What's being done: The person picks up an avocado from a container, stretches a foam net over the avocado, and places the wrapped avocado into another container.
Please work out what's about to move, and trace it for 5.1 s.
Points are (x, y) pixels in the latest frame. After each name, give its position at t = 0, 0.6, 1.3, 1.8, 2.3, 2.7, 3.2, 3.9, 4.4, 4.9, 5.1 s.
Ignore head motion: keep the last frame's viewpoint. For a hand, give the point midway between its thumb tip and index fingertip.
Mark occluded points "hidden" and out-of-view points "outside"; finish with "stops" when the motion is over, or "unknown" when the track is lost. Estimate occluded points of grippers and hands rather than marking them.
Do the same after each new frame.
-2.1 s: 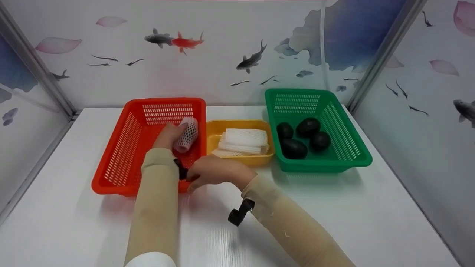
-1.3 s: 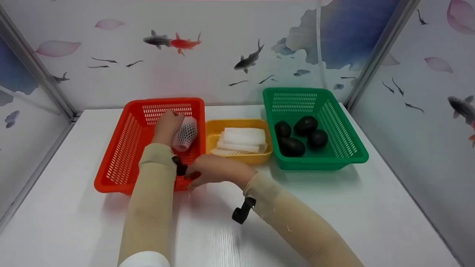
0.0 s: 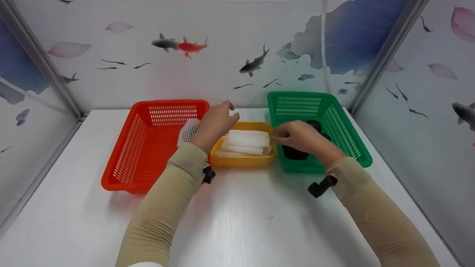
dark avocado: (295, 152) (295, 152) (296, 148) (295, 149) (297, 147) (296, 141) (289, 142) (268, 151) (258, 155) (251, 164) (250, 168)
left hand: (240, 114) (271, 126) (290, 145) (289, 147) (289, 148) (286, 144) (282, 145) (263, 154) (253, 158) (247, 166) (247, 170)
right hand: (275, 140) (298, 142) (299, 148) (296, 156) (302, 149) (300, 145) (292, 147) (274, 152) (266, 157) (261, 165) (260, 169)

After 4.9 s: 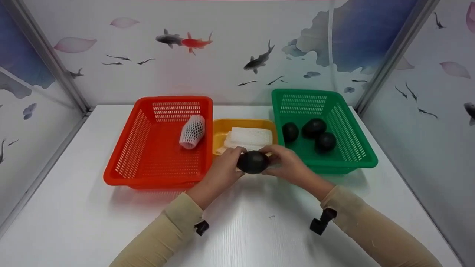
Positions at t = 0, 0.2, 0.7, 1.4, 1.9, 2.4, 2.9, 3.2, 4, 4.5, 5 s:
dark avocado: (253, 162) (252, 166) (250, 175) stops
white foam net sleeve: (251, 136) (251, 136) (251, 136) (251, 136) (251, 136) (251, 136) (251, 136) (251, 136) (251, 136) (243, 135) (241, 134)
left hand: (249, 164) (249, 168) (250, 174) (248, 174) (247, 176) (246, 176) (244, 167) (245, 168) (246, 165) (244, 157) (245, 152)
right hand: (263, 163) (262, 168) (260, 175) (259, 176) (260, 176) (261, 174) (259, 168) (259, 162) (264, 153) (265, 155) (263, 147)

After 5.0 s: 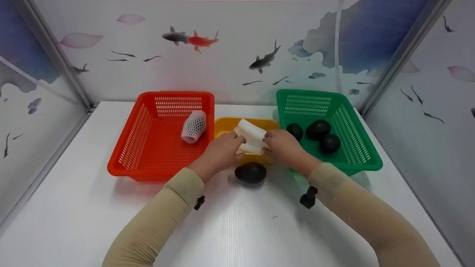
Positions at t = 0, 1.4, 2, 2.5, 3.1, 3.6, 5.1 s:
dark avocado: (251, 173) (251, 173) (251, 173) (251, 173) (250, 174) (250, 173) (275, 163)
white foam net sleeve: (252, 133) (257, 149) (256, 155) (248, 155) (240, 156) (239, 156) (232, 157)
left hand: (249, 151) (253, 147) (248, 154) (241, 159) (233, 160) (230, 158) (226, 159)
right hand: (267, 147) (266, 141) (273, 142) (270, 164) (258, 170) (257, 172) (283, 167)

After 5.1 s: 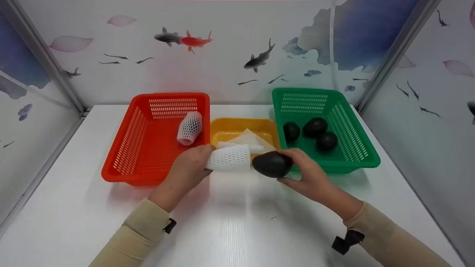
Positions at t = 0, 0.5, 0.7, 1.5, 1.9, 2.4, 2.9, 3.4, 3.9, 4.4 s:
dark avocado: (272, 164) (274, 167) (273, 167) (273, 164) (269, 164) (261, 165) (258, 167) (255, 169) (251, 168) (250, 168)
white foam net sleeve: (229, 159) (234, 162) (238, 164) (238, 164) (242, 165) (248, 165) stops
left hand: (222, 161) (227, 163) (230, 164) (229, 166) (232, 167) (239, 171) (241, 172) (243, 172) (243, 167) (245, 166)
right hand: (281, 167) (281, 169) (280, 170) (281, 167) (279, 167) (271, 168) (271, 169) (272, 172) stops

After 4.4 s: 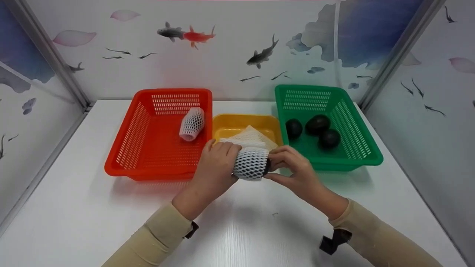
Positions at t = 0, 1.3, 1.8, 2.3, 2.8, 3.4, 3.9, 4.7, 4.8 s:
dark avocado: (252, 164) (256, 163) (259, 164) (258, 164) (257, 163) (261, 155) (259, 150) stops
white foam net sleeve: (251, 164) (257, 163) (261, 164) (261, 164) (260, 163) (263, 155) (259, 150) stops
left hand: (247, 162) (257, 163) (261, 164) (261, 165) (258, 164) (256, 151) (257, 146) (249, 145) (248, 146)
right hand: (271, 170) (266, 168) (272, 166) (271, 161) (276, 161) (279, 156) (272, 159) (272, 154) (275, 155)

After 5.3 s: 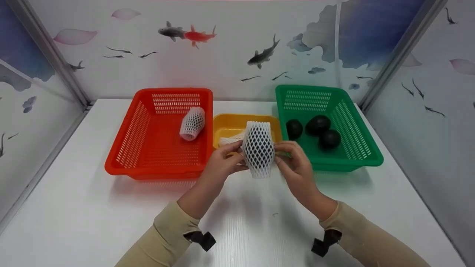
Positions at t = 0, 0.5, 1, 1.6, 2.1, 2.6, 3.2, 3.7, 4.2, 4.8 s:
dark avocado: (258, 149) (256, 146) (235, 136) (203, 119) (190, 109) (178, 102) (165, 112) (167, 118) (170, 123) (172, 122)
white foam net sleeve: (258, 149) (256, 146) (235, 136) (203, 119) (190, 109) (178, 102) (165, 112) (167, 118) (170, 123) (172, 122)
left hand: (251, 148) (250, 146) (236, 134) (206, 120) (194, 110) (181, 104) (168, 113) (171, 117) (174, 122) (176, 121)
right hand: (276, 154) (273, 147) (252, 139) (213, 169) (198, 172) (204, 175) stops

